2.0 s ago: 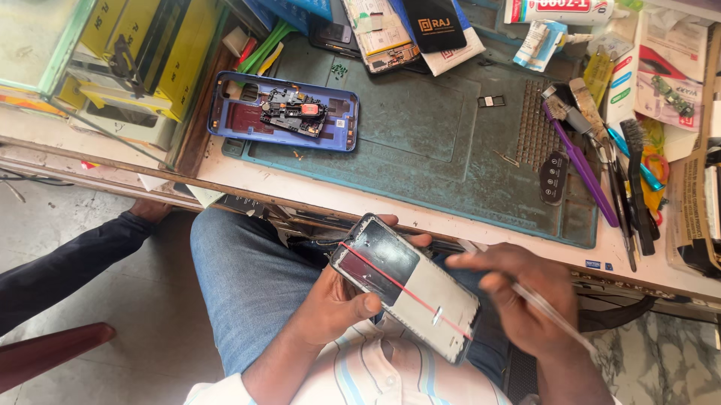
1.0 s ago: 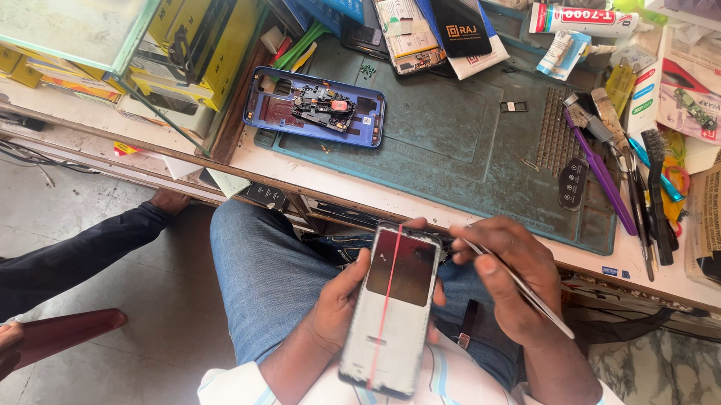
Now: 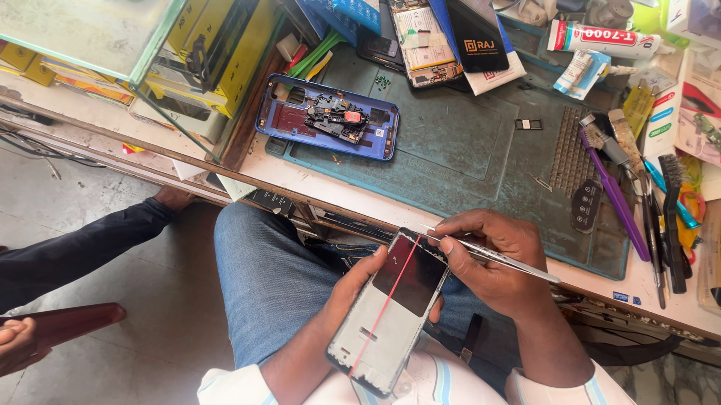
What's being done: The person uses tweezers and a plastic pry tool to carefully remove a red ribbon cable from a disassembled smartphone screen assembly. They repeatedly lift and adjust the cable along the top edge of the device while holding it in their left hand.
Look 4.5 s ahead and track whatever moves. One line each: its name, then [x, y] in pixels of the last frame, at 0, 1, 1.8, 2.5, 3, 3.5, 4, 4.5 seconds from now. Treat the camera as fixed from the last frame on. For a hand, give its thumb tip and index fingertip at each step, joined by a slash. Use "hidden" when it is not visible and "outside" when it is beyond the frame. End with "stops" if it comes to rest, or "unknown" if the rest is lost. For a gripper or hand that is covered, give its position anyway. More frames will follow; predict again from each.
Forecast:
metal tweezers: [493, 256] [489, 263] [492, 260] [493, 264] [480, 262] [473, 258] [481, 257] [480, 248]
left hand: [381, 247]/[433, 271] [383, 246]/[433, 266] [383, 246]/[433, 263] [385, 246]/[432, 278] [386, 247]/[430, 282] [386, 246]/[431, 283] [386, 247]/[433, 280] [388, 247]/[430, 287]
right hand: [445, 245]/[441, 232] [437, 248]/[438, 241] [439, 247]/[443, 240] [438, 247]/[439, 241] [429, 245]/[429, 236] [422, 249]/[419, 237] [426, 239]/[430, 231] [427, 240]/[428, 233]

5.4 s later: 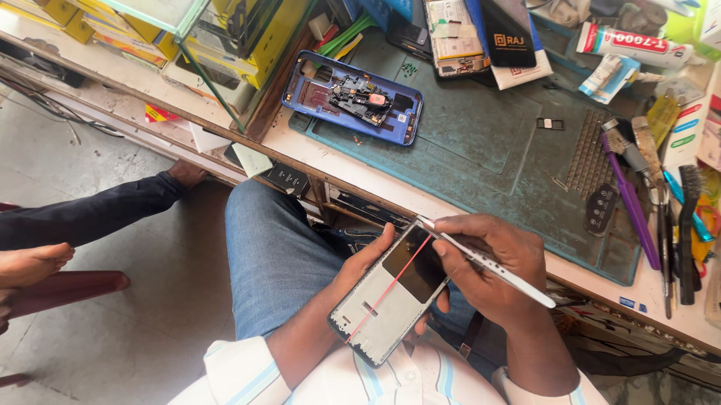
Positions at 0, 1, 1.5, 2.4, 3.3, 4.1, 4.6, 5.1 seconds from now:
smartphone frame with red band: [391, 294] [396, 301] [399, 301] [397, 302] [399, 301] [406, 290] [439, 275] [458, 275]
metal tweezers: [487, 262] [491, 250] [500, 252] [506, 253] [502, 253] [547, 231] [610, 249] [579, 243]
left hand: [386, 224]/[442, 258] [393, 232]/[444, 263] [394, 233]/[443, 268] [393, 231]/[443, 266] [395, 233]/[442, 272] [403, 220]/[456, 255] [452, 199]/[492, 194] [445, 191]/[514, 222]
right hand: [439, 243]/[440, 223] [437, 233]/[441, 226] [443, 232]/[455, 229] [448, 238]/[455, 233] [447, 238]/[451, 234] [505, 216]/[503, 205] [579, 215]/[565, 193] [530, 225]/[538, 208]

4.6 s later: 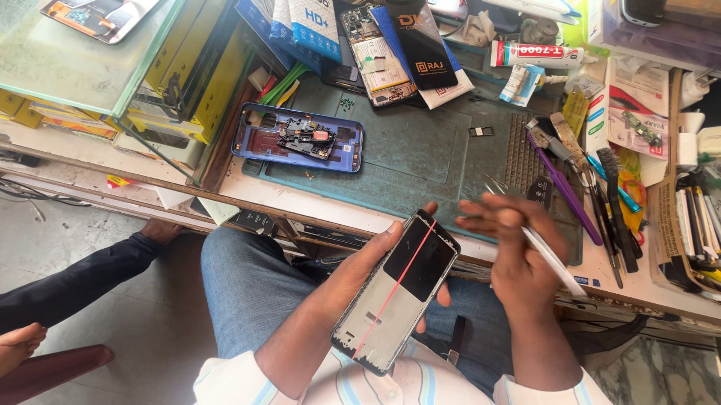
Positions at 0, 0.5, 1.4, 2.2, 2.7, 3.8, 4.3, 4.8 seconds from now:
smartphone frame with red band: [395, 291] [411, 289] [408, 220] [427, 197] [422, 187] [420, 189] stops
metal tweezers: [539, 242] [516, 240] [524, 208] [519, 188] [521, 185] [521, 185] [520, 182] [535, 184]
left hand: [392, 220]/[434, 209] [384, 214]/[456, 231] [395, 264]/[379, 186] [410, 236]/[408, 159] [408, 223]/[398, 150] [411, 227]/[389, 156] stops
right hand: [503, 217]/[491, 198] [470, 231]/[475, 215] [502, 184]/[497, 168] [532, 190]/[514, 167] [598, 201]/[607, 191] [590, 211]/[601, 201] [514, 177]/[530, 163] [553, 176]/[547, 163]

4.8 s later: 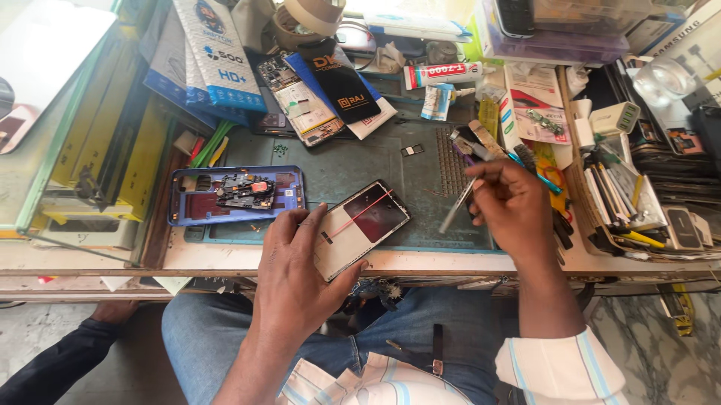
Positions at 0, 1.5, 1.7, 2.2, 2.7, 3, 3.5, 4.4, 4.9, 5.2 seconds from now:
smartphone frame with red band: [356, 230] [345, 247] [345, 246] [347, 245] [344, 248] [345, 248] [346, 246] [342, 248] [337, 249] [346, 245]
metal tweezers: [463, 197] [445, 194] stops
black cleaning brush: [530, 161] [418, 194] [440, 181] [427, 186] [403, 198] [413, 184] [399, 199] [386, 203] [363, 214] [403, 190]
left hand: [358, 268]/[319, 204] [347, 283]/[314, 218] [346, 286]/[314, 222] [348, 282]/[311, 213] [347, 285]/[296, 199] [348, 286]/[292, 196] [348, 285]/[289, 194] [346, 283]/[271, 193] [348, 282]/[267, 187] [348, 281]/[265, 187]
right hand: [477, 186]/[469, 175] [415, 200]/[410, 190] [432, 191]/[428, 184] [422, 194]/[420, 187] [405, 203]/[401, 194] [404, 192]/[403, 184] [408, 201]/[406, 194] [390, 209]/[386, 203] [369, 218]/[369, 212] [394, 194]/[396, 189]

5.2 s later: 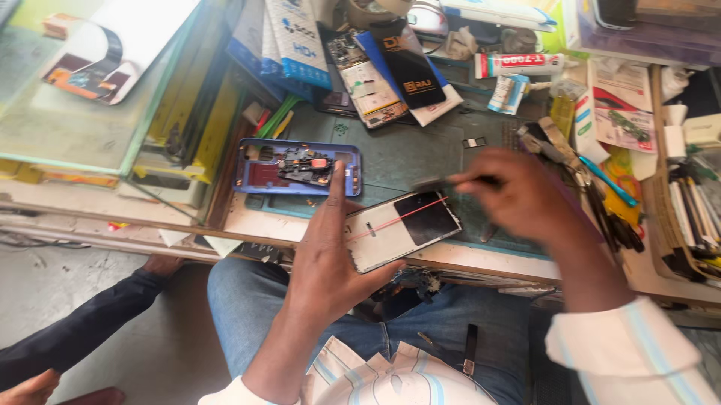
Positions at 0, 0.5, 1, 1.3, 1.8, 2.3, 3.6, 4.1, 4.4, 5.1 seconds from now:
smartphone frame with red band: [400, 230] [394, 232] [392, 232] [385, 234] [389, 232] [391, 232] [394, 237] [415, 269] [375, 303] [398, 313]
black cleaning brush: [464, 181] [424, 194] [416, 195] [423, 194] [404, 200] [421, 193] [449, 213] [396, 212] [425, 213] [434, 237]
left hand: [396, 266]/[329, 161] [392, 266]/[327, 162] [395, 264]/[326, 160] [391, 264]/[326, 160] [395, 264]/[326, 158] [390, 265]/[321, 159] [403, 279]/[294, 169] [391, 288]/[379, 202] [312, 244]/[365, 192] [347, 241]/[413, 224]
right hand: [453, 185]/[454, 180] [425, 201]/[427, 195] [424, 200]/[425, 192] [424, 203]/[421, 194] [412, 205]/[411, 195] [423, 197]/[423, 189] [435, 220]/[434, 208] [404, 225]/[396, 209] [427, 222]/[422, 207] [431, 243]/[426, 229]

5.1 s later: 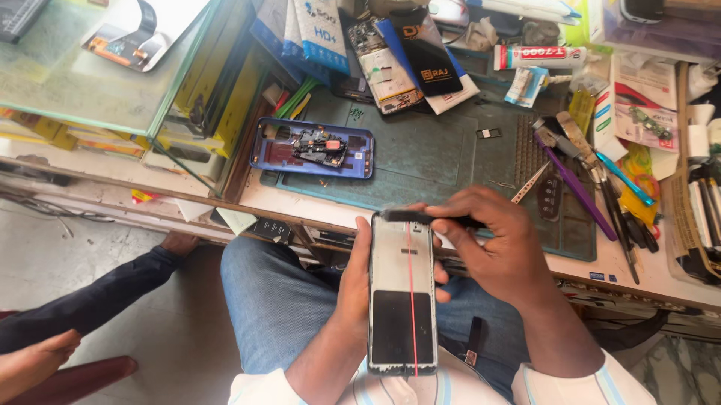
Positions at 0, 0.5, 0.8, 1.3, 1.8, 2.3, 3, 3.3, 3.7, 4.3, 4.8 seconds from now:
smartphone frame with red band: [402, 292] [422, 257] [435, 258] [439, 224] [437, 217] [429, 219] [413, 240] [427, 272] [434, 282] [431, 282] [426, 279]
black cleaning brush: [442, 219] [500, 311] [533, 345] [547, 292] [549, 280] [498, 327] [505, 354] [516, 247] [483, 225] [452, 253] [431, 270]
left hand: [356, 220]/[421, 208] [347, 198]/[399, 195] [354, 197]/[388, 200] [421, 216]/[373, 188] [427, 225]/[370, 178] [393, 213]/[381, 181] [366, 202]/[469, 209] [398, 223]/[489, 253] [409, 231]/[487, 252] [406, 238]/[467, 266] [410, 229]/[468, 253]
right hand: [439, 226]/[434, 211] [490, 357]/[461, 270] [456, 302]/[483, 271] [486, 252]/[494, 236] [489, 242]/[482, 228] [463, 268]/[478, 244] [459, 360]/[464, 274] [508, 300]/[505, 205] [474, 241]/[487, 222] [449, 270]/[459, 252] [440, 273]/[450, 255]

